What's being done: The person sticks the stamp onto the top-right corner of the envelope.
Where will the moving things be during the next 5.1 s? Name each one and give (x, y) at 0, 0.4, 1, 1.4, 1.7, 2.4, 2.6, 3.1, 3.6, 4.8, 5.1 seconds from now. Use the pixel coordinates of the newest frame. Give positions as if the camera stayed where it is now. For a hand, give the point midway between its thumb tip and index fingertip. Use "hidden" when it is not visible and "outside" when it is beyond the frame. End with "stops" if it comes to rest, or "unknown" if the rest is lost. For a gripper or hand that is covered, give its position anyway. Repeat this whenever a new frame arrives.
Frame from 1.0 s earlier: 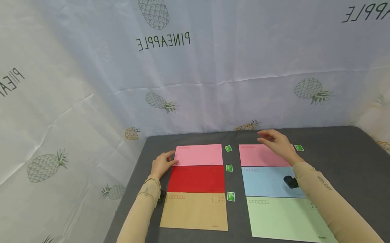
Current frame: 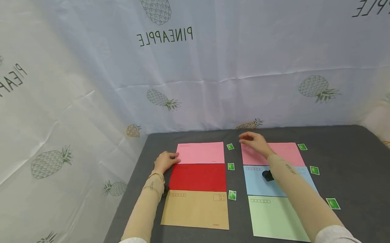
green postage stamp: (230, 146) (230, 146) (230, 146) (230, 147) (230, 146) (230, 146) (229, 145) (219, 143) (216, 144) stops
right hand: (240, 139) (237, 142) (230, 145) (231, 146) (231, 146) (232, 144) (232, 141) (223, 138) (218, 140) (215, 146) (215, 146)

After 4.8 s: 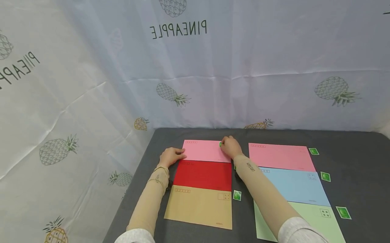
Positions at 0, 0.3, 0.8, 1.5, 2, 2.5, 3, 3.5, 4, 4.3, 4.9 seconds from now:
green postage stamp: (314, 151) (314, 151) (314, 151) (314, 151) (314, 151) (314, 151) (314, 151) (314, 150) (314, 150) (315, 148) (301, 149)
left hand: (184, 153) (184, 154) (184, 154) (199, 148) (226, 147) (249, 153) (257, 157) stops
right hand: (222, 145) (222, 145) (222, 143) (230, 138) (258, 135) (292, 141) (323, 147) (322, 151) (321, 151) (321, 147) (306, 146)

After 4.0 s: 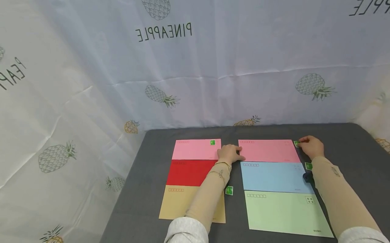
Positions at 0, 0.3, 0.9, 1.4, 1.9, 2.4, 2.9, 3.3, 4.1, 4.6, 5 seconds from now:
green postage stamp: (297, 143) (298, 141) (285, 143) (283, 143) (283, 142) (282, 142) (282, 142) (282, 142) (282, 142) hidden hidden
right hand: (304, 143) (304, 140) (290, 140) (289, 141) (288, 140) (288, 140) (285, 142) (284, 143) (284, 144) (283, 144) (284, 138)

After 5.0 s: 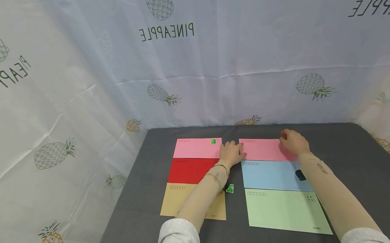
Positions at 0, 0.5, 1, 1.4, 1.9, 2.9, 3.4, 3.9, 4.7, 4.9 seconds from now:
green postage stamp: hidden (229, 161) (229, 161) (229, 161) (229, 161) (229, 161) (229, 161) (230, 161) (221, 161) (218, 160)
left hand: (246, 149) (236, 149) (221, 154) (208, 157) (193, 162) (177, 170) stops
right hand: (284, 138) (279, 136) (261, 138) (246, 142) (235, 151) (229, 159) (230, 161) (231, 161) (222, 159) (219, 158)

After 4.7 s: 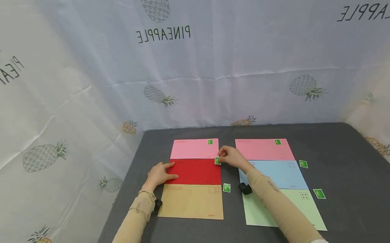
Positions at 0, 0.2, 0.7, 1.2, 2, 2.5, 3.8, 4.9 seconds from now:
green postage stamp: (218, 161) (215, 160) (210, 163) stops
left hand: (174, 172) (174, 172) (174, 171) (174, 171) (175, 171) (175, 171) (188, 162) (231, 160)
right hand: (219, 159) (216, 159) (211, 161) (210, 162) (211, 163) (211, 165) (212, 158) (253, 153)

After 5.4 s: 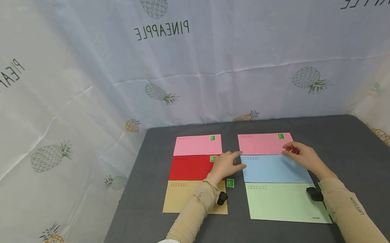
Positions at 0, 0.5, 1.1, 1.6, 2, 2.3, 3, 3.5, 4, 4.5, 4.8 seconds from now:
green postage stamp: hidden hidden (307, 157) (307, 157) (308, 158) (309, 159) (294, 159) (291, 158) stops
left hand: (245, 160) (249, 167) stops
right hand: (285, 152) (304, 153) (315, 156) (314, 158) (315, 159) (315, 158) (298, 156) (296, 155) stops

